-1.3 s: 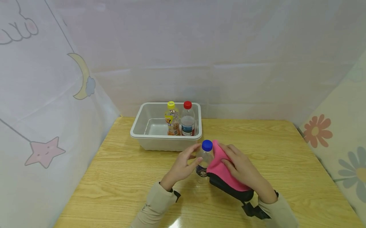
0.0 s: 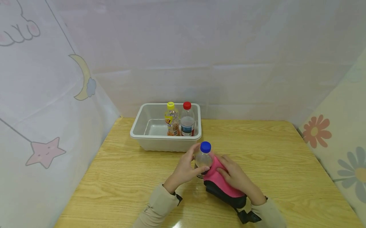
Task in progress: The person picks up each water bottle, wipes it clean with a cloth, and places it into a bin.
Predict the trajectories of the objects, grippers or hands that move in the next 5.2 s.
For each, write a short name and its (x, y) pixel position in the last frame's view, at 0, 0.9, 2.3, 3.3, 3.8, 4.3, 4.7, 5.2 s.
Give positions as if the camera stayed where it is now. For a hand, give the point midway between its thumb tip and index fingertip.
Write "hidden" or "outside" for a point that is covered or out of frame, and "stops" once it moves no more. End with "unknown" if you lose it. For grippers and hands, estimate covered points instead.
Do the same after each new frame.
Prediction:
pink and black cloth: (224, 181) (229, 174) (226, 179) (232, 175) (230, 172) (227, 174) (224, 178) (223, 185)
right hand: (219, 163) (227, 154) (223, 160) (229, 155) (227, 152) (224, 154) (224, 158) (222, 164)

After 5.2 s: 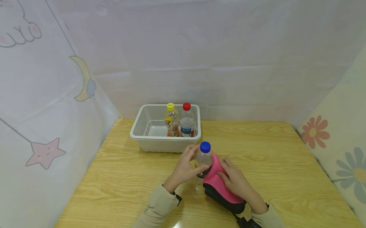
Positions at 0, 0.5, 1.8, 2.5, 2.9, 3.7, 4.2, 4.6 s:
clear bottle with blue cap: (203, 163) (204, 163) (205, 163) (200, 162) (196, 162) (184, 160) (174, 158) (170, 156)
pink and black cloth: (222, 186) (227, 180) (223, 181) (243, 180) (255, 179) (250, 183) stops
left hand: (209, 156) (207, 156) (208, 155) (202, 154) (198, 154) (184, 153) (174, 150) (169, 148)
right hand: (221, 165) (225, 159) (221, 162) (240, 162) (249, 161) (241, 173) (223, 154) (211, 139)

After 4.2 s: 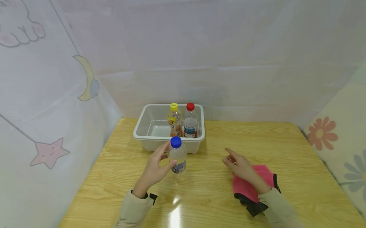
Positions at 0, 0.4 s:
right hand: (228, 155) (215, 140)

